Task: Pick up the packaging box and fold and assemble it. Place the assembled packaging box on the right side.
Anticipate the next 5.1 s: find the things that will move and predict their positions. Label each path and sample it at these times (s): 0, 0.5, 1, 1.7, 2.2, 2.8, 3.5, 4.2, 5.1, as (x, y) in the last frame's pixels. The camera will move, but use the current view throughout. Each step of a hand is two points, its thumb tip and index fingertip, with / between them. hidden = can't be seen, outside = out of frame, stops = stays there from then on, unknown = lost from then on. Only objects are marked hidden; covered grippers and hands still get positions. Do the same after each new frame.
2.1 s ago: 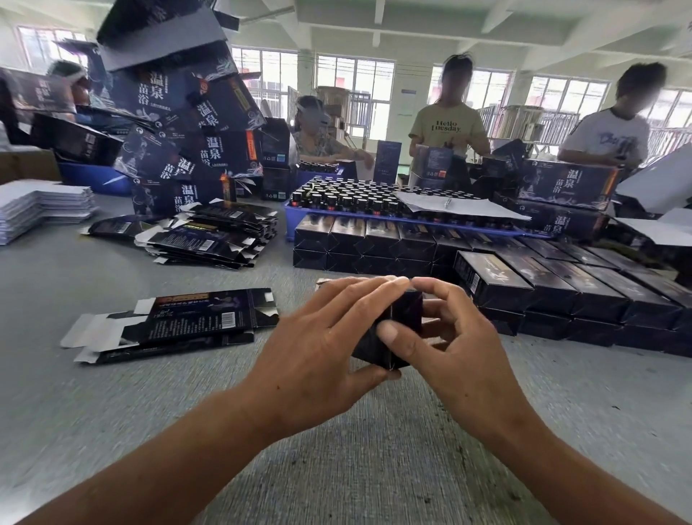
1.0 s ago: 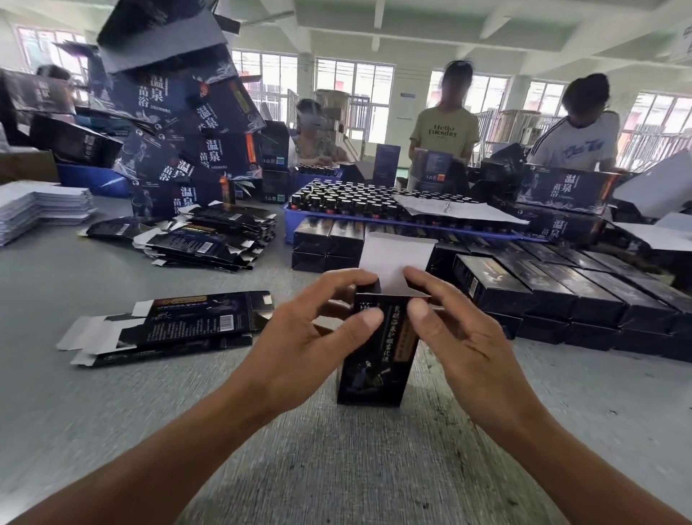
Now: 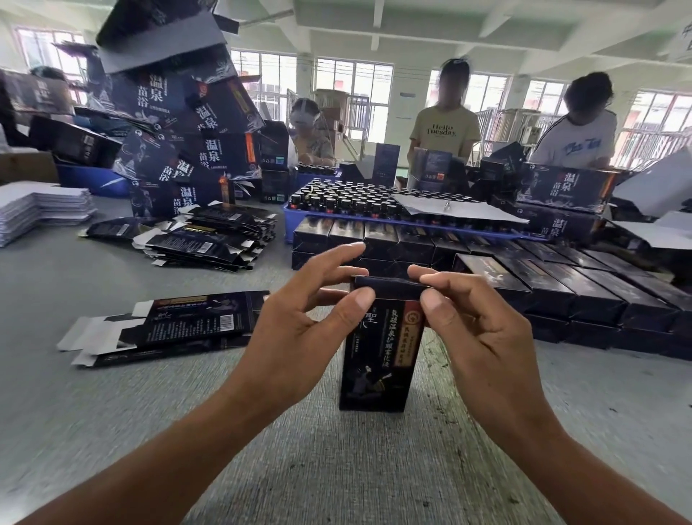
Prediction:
black printed packaging box: (382, 345) (379, 335) (412, 307) (437, 287) (443, 288) stops
black printed packaging box: (180, 323) (180, 323) (180, 323) (180, 323) (180, 323) (185, 324) (286, 319) (339, 323) (356, 310)
left hand: (365, 294)/(364, 249) (374, 333)/(367, 264) (368, 339)/(350, 282) (371, 351)/(370, 317) (283, 314)/(259, 269) (246, 341)/(212, 318) (338, 350)/(317, 281) (385, 373)/(379, 276) (379, 350)/(381, 295)
right hand: (432, 297)/(418, 282) (394, 329)/(412, 271) (397, 339)/(415, 309) (443, 311)/(444, 288) (385, 350)/(383, 350) (389, 346)/(381, 341) (389, 327)/(384, 325) (388, 322)/(383, 293) (401, 309)/(406, 275)

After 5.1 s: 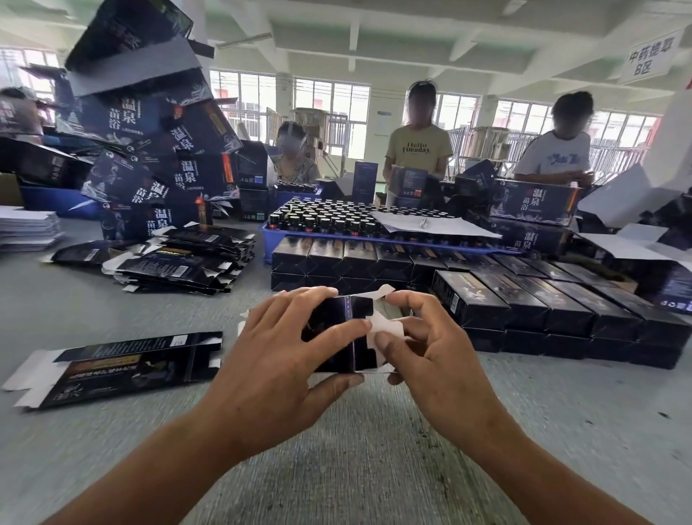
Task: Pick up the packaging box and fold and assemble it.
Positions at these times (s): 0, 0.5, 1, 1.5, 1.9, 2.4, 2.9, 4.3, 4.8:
black printed packaging box: (335, 333) (337, 333) (337, 333) (337, 331) (337, 330) (343, 336) (348, 342) (343, 333) (346, 342)
left hand: (357, 376)/(359, 319) (345, 379)/(353, 327) (344, 376)/(356, 311) (349, 374)/(360, 323) (349, 374)/(357, 322) (358, 379)/(340, 285) (365, 386)/(351, 291) (371, 382)/(341, 286) (365, 384)/(364, 300)
right hand: (379, 333)/(383, 298) (379, 332)/(381, 293) (372, 338)/(362, 315) (368, 342)/(368, 312) (367, 348)/(373, 307) (369, 335)/(366, 320) (370, 336)/(370, 329) (381, 329)/(367, 320) (349, 356)/(378, 283)

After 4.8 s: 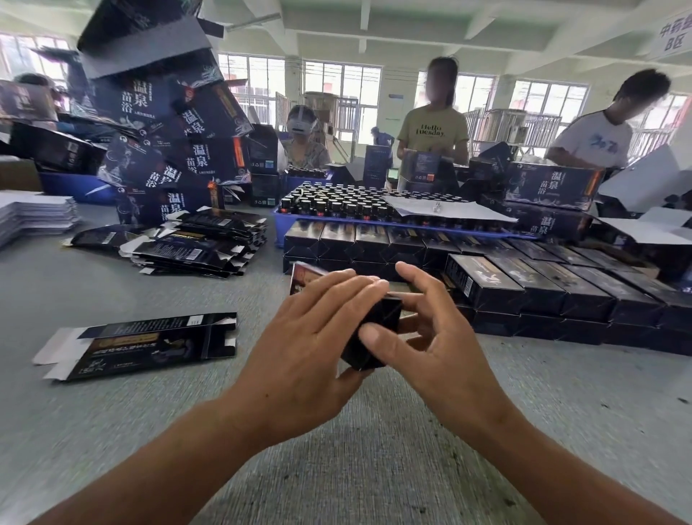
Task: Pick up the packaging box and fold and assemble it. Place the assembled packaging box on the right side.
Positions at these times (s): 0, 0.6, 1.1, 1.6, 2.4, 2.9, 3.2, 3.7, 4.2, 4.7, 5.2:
black printed packaging box: (359, 323) (353, 312) (365, 337) (366, 341) (367, 343) (365, 343) (366, 343) (349, 320) (400, 284) (444, 276) (444, 277)
left hand: (379, 362)/(378, 279) (331, 288)/(312, 243) (347, 309)/(352, 269) (341, 292)/(357, 286) (335, 285)/(344, 285) (345, 297)/(355, 272) (346, 298)/(357, 281) (339, 317)/(319, 251) (354, 336)/(346, 296) (358, 341)/(357, 316) (237, 316)/(204, 291)
right hand: (364, 334)/(392, 263) (365, 378)/(365, 335) (404, 300)/(394, 262) (405, 297)/(411, 256) (406, 297)/(395, 281) (405, 298)/(393, 290) (406, 298)/(395, 291) (351, 364)/(365, 295) (397, 307)/(408, 282) (405, 300)/(424, 275) (367, 363)/(364, 351)

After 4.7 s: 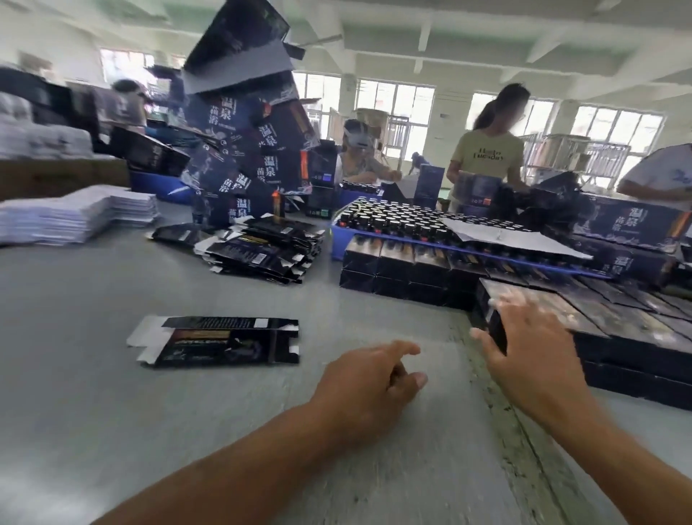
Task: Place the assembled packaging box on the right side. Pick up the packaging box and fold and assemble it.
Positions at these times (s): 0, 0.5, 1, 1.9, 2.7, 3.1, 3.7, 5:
black printed packaging box: (220, 340) (212, 345) (279, 374) (424, 405) (426, 367) (437, 363) (437, 359) (450, 357)
left hand: (424, 370)/(420, 343) (301, 326)/(270, 297) (346, 378)/(314, 320) (456, 492)/(449, 345) (453, 427)/(427, 318) (441, 405)/(446, 332) (418, 399)/(430, 344) (428, 395)/(445, 341)
right hand: (472, 332)/(492, 308) (429, 393)/(424, 380) (434, 393)/(424, 375) (465, 363)/(457, 375) (453, 373)/(449, 337) (462, 365)/(462, 317) (467, 365)/(454, 335) (451, 377)/(473, 339)

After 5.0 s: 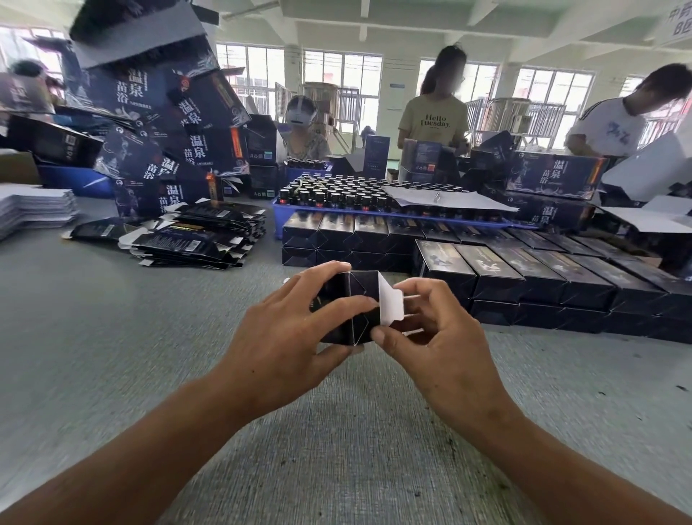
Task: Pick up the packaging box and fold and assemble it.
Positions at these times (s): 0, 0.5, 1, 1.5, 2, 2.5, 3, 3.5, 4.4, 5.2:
black printed packaging box: (346, 308) (351, 313) (359, 321) (362, 321) (349, 302) (365, 329) (375, 340) (375, 339) (370, 328) (383, 304)
left hand: (355, 352)/(367, 299) (369, 356)/(362, 261) (377, 360)/(367, 270) (375, 357)/(374, 271) (329, 275)/(312, 239) (361, 310)/(358, 260) (349, 284)/(362, 277) (352, 288)/(348, 272) (369, 326)/(357, 266) (311, 323)/(298, 298)
right hand: (372, 331)/(388, 292) (379, 316)/(381, 302) (379, 318)/(383, 319) (370, 319)/(386, 282) (366, 361)/(375, 317) (389, 306)/(397, 247) (414, 288)/(411, 268) (417, 285)/(411, 268) (390, 309)/(398, 258) (379, 324)/(381, 298)

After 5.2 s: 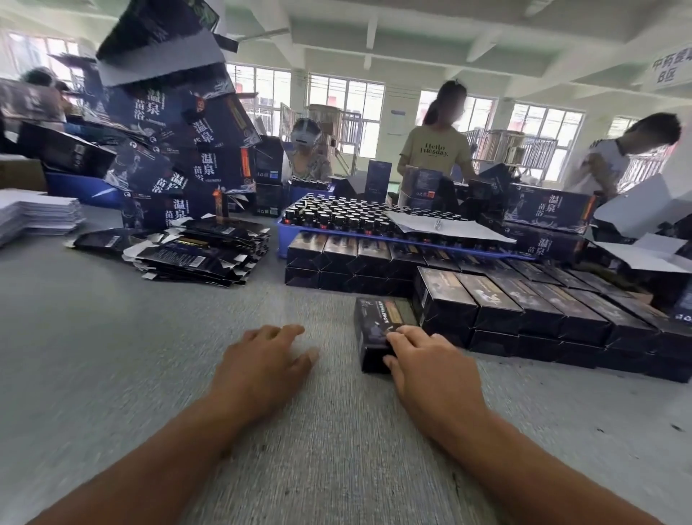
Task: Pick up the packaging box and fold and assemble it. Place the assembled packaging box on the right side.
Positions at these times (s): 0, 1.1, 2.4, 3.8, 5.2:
black printed packaging box: (385, 330) (403, 311) stops
bunch of flat black box blanks: (189, 263) (189, 263) hidden (52, 377) (29, 376)
left hand: (316, 347)/(302, 321) (267, 301)/(255, 292) unknown
right hand: (383, 351)/(385, 325) (353, 363)/(352, 370) unknown

